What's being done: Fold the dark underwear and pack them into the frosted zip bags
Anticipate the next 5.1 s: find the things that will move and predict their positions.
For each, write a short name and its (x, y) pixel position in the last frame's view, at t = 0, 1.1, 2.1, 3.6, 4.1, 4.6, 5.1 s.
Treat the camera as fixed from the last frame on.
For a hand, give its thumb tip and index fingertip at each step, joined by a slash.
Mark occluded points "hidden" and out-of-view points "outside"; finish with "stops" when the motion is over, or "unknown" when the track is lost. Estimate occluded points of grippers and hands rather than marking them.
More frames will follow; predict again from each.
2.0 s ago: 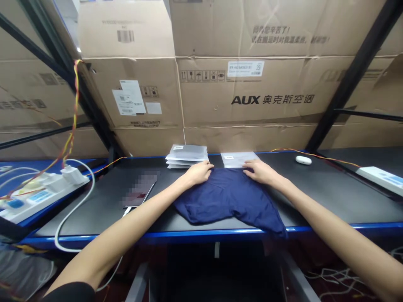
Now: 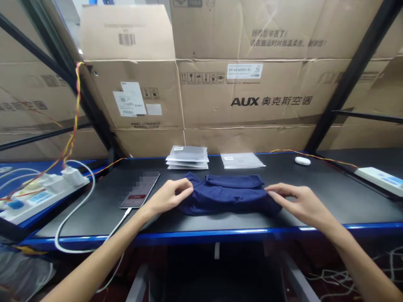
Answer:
navy blue underwear: (227, 195) (224, 189) (227, 185) (225, 185) (243, 187) (235, 191) (235, 192)
left hand: (193, 190)/(192, 195) (190, 188)/(177, 192) (216, 177)/(221, 169) (208, 173)/(205, 161) (252, 212)/(256, 195) (212, 197)/(213, 181) (213, 188)/(214, 175)
right hand: (269, 194)/(265, 194) (215, 205)/(206, 193) (237, 194)/(231, 184) (264, 189)/(258, 177) (267, 191)/(262, 182) (241, 191)/(233, 179) (236, 199)/(229, 182)

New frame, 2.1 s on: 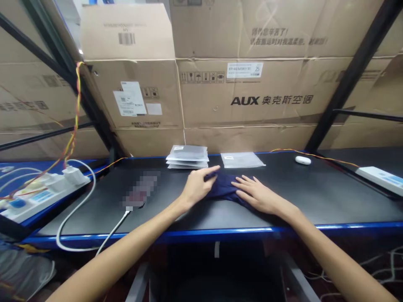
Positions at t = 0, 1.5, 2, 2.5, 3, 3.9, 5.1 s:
navy blue underwear: (227, 185) (225, 184) (243, 186) (235, 191) (235, 192) (245, 195) (229, 186)
frosted zip bag with white label: (242, 159) (242, 159) (242, 159) (242, 159) (242, 159) (231, 169) (232, 169)
left hand: (216, 177)/(221, 169) (208, 172)/(205, 161) (252, 211)/(256, 194) (212, 196)/(213, 180) (213, 188)/(214, 175) (220, 184)/(220, 181) (219, 180)/(225, 176)
right hand: (237, 194)/(231, 183) (264, 189)/(259, 177) (268, 191)/(262, 182) (241, 190)/(233, 179) (236, 198)/(229, 182) (249, 214)/(237, 189) (235, 195)/(222, 185)

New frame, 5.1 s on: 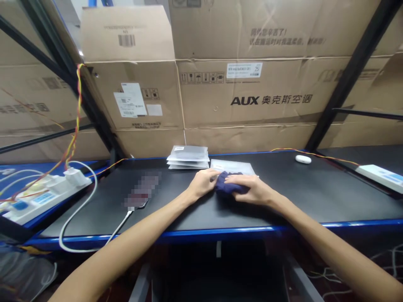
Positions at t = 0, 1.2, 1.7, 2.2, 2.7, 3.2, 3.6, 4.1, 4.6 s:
navy blue underwear: (230, 185) (230, 173) (230, 172) (230, 171) (231, 171) (231, 170) (229, 170) (227, 170) (233, 171)
left hand: (219, 179)/(225, 175) (216, 176)/(218, 176) (217, 177)/(220, 177) (216, 178)/(220, 178) (212, 179)/(216, 179) (230, 183)/(238, 177) (231, 183)/(234, 182) (240, 186)/(239, 185) (223, 179)/(222, 181)
right hand: (236, 194)/(223, 185) (226, 183)/(222, 172) unknown

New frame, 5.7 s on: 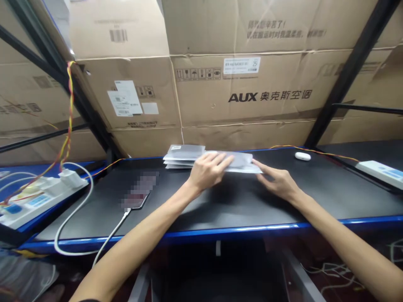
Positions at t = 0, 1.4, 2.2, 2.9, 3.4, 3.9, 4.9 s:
frosted zip bag with white label: (230, 162) (183, 149) stops
left hand: (222, 167)/(231, 158) (210, 187)/(210, 172) (211, 185)/(210, 172) unknown
right hand: (258, 175)/(250, 163) (219, 185)/(216, 171) unknown

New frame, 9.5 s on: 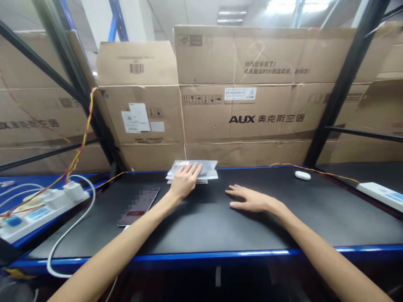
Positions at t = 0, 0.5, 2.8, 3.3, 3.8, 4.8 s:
navy blue underwear: hidden (225, 193) (219, 192) (220, 197) (221, 197) (227, 224)
frosted zip bag with white label: (195, 169) (223, 194) (218, 193) (217, 194) (219, 194) (225, 191)
left hand: (195, 177)/(203, 166) (219, 207)/(229, 194) (187, 196)/(197, 196) (213, 215)/(222, 204) (218, 205)/(222, 204) (211, 223)/(222, 227)
right hand: (232, 207)/(227, 192) (241, 193)/(238, 188) (248, 203)/(247, 207) (244, 205)/(243, 209) (245, 206)/(244, 210) (240, 208)/(234, 204)

